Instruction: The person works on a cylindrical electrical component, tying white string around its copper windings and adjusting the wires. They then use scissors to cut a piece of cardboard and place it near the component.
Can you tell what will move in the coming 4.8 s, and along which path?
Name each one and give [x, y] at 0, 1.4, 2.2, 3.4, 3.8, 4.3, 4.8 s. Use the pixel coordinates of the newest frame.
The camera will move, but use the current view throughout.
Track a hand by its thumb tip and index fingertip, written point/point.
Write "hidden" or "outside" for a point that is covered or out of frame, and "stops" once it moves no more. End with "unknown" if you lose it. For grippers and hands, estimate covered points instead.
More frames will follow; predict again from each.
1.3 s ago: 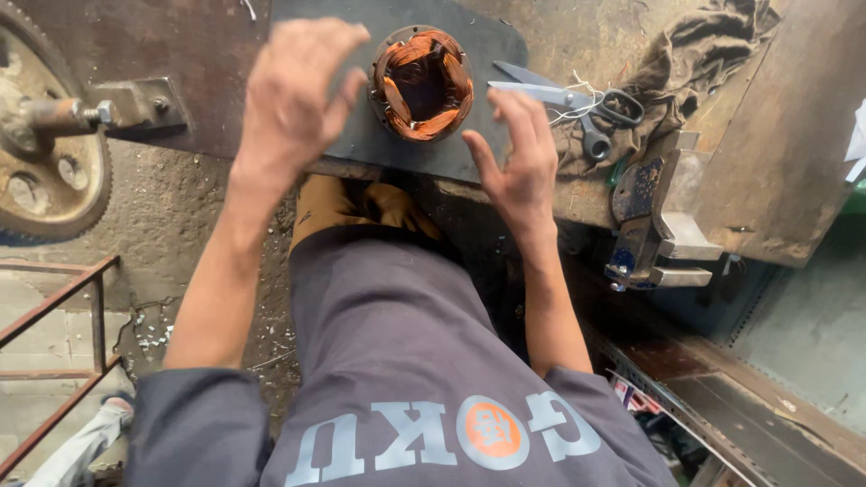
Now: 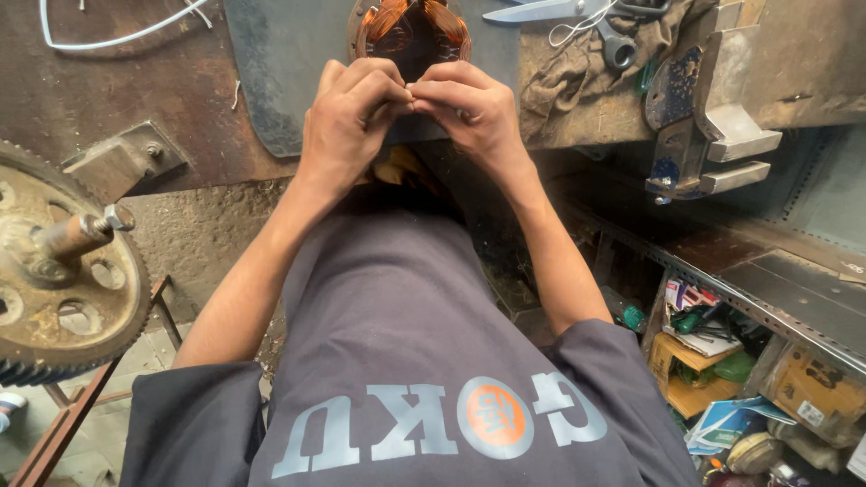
cylindrical motor stator with copper windings: [409, 38] [388, 31] [393, 51] [378, 69] [384, 70] [379, 63] [380, 62]
left hand: [407, 106]/[403, 95] [416, 87]/[404, 71] outside [365, 7]/[342, 5] [417, 115]/[403, 102] [420, 122]/[401, 94] [367, 167]/[345, 148]
right hand: [410, 104]/[408, 79] [420, 82]/[411, 59] [449, 87]/[458, 46] [442, 92]/[440, 44] [437, 103]/[419, 81] [425, 114]/[409, 79] [390, 82]/[377, 74]

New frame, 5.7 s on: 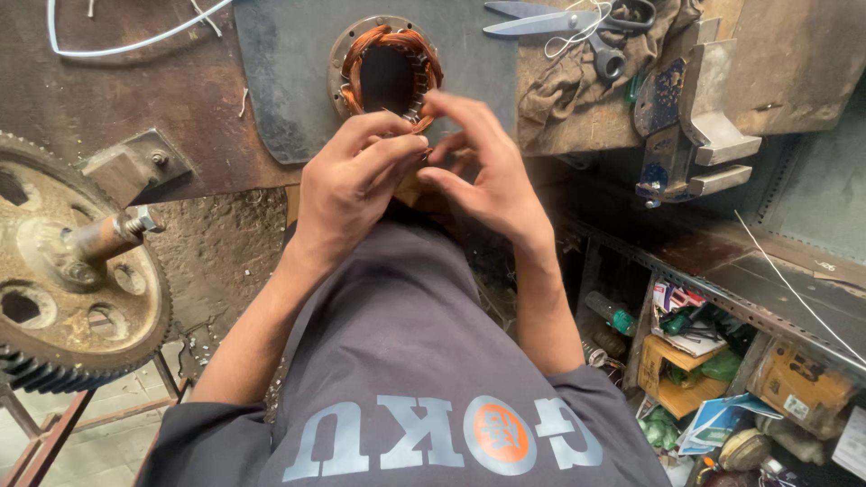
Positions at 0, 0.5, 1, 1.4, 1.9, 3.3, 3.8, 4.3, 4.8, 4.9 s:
left hand: [413, 159]/[416, 139] [390, 247]/[393, 232] [398, 235]/[389, 204] [404, 170]/[402, 160] [390, 143]/[364, 113] [425, 123]/[416, 115] [419, 190]/[418, 173] [428, 206]/[436, 149] [424, 195]/[425, 179] [426, 194]/[428, 174]
right hand: [422, 178]/[430, 107] [407, 210]/[407, 199] [424, 250]/[422, 238] [436, 163]/[434, 127] [418, 119]/[415, 101] [500, 143]/[468, 100] [516, 180]/[520, 151] [465, 212]/[469, 205] [512, 237]/[531, 222] [441, 245]/[470, 203]

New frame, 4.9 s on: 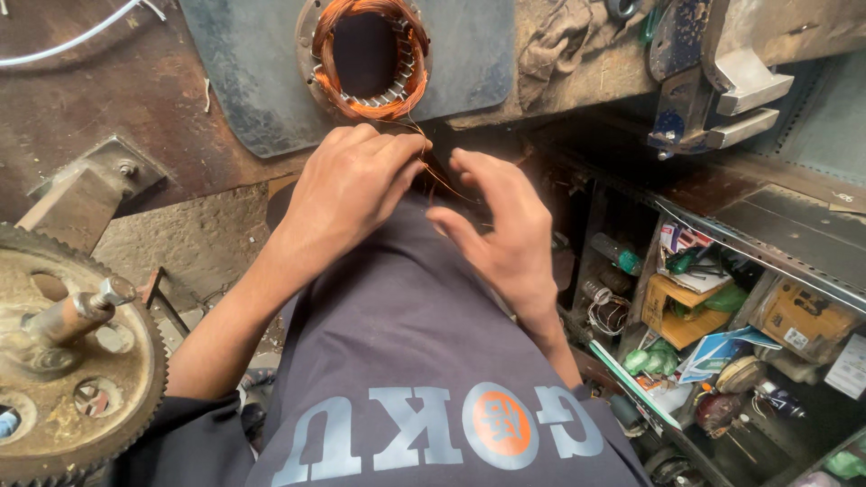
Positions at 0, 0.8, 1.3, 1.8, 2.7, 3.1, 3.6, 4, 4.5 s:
left hand: [420, 168]/[421, 146] [402, 165]/[408, 146] [374, 221]/[362, 208] [385, 215]/[386, 206] [374, 141]/[356, 137] [375, 121]/[353, 115] [369, 129]/[357, 128] [358, 144]/[342, 140] [369, 152]/[346, 147]
right hand: [440, 222]/[468, 175] [436, 158]/[422, 167] [430, 210]/[424, 207] [458, 185]/[438, 162] [382, 110]/[373, 100] [391, 100]/[384, 92] outside [433, 58]/[423, 47] [408, 150]/[391, 147]

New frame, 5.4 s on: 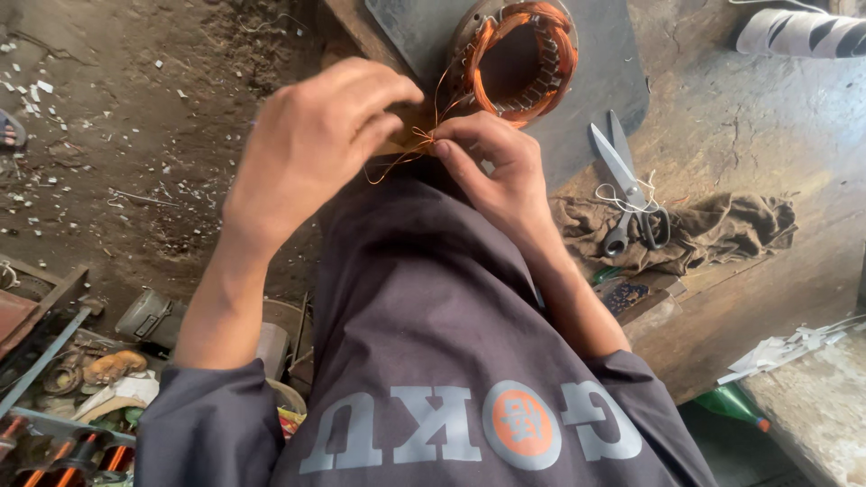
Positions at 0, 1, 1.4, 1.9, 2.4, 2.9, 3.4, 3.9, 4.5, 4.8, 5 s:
left hand: [403, 114]/[407, 88] [430, 129]/[421, 121] [414, 138]/[392, 106] [408, 133]/[385, 112] [405, 126]/[388, 112] [389, 124]/[385, 108] [362, 128]/[364, 110] [395, 113]/[380, 106] [386, 114]/[395, 114] stops
right hand: [439, 145]/[439, 133] [474, 116]/[480, 111] [547, 31]/[549, 23] [505, 139]/[499, 128] [474, 131]/[468, 98] [430, 118]/[407, 95] [420, 112]/[416, 94] [423, 114]/[421, 92] outside/[592, 40] unknown

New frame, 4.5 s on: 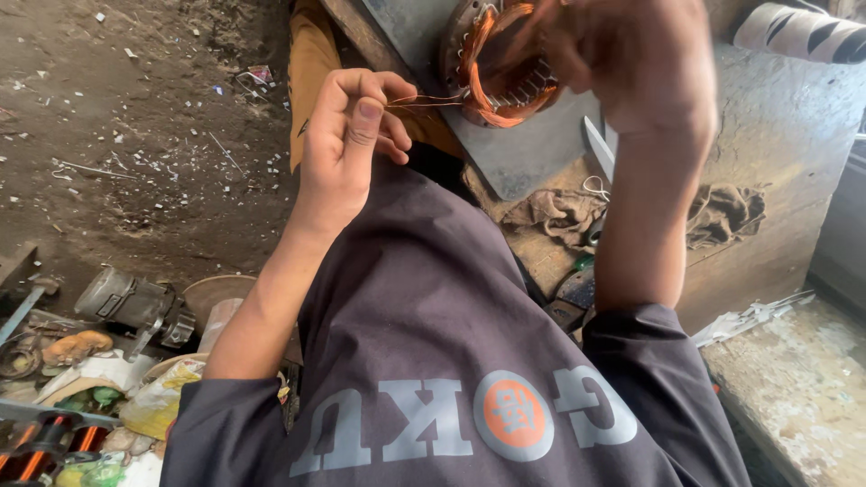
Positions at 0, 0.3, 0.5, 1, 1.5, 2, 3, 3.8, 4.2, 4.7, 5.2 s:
left hand: [370, 98]/[379, 97] [371, 97]/[381, 94] [372, 103]/[378, 99] [421, 104]/[423, 88] [451, 110]/[444, 87] [481, 131]/[473, 117] [479, 155]/[484, 146] [439, 156]/[449, 153] [427, 168]/[458, 152] [413, 166]/[477, 124] [416, 179]/[477, 137]

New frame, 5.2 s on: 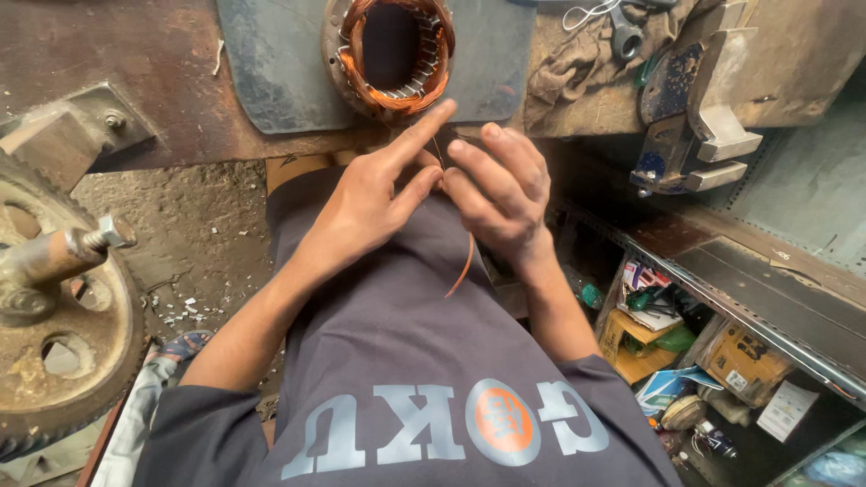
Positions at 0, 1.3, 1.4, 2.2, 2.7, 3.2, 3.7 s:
left hand: [436, 176]/[445, 105] [391, 187]/[410, 166] [396, 194]/[410, 177] [417, 217]/[432, 199] [438, 276]/[458, 264] [384, 119]/[370, 125] [385, 207]/[384, 208]
right hand: [442, 166]/[455, 165] [417, 194]/[403, 186] [418, 204]/[408, 199] [461, 241]/[463, 245] [518, 222]/[511, 202] [410, 124]/[404, 125] [590, 207]/[574, 217]

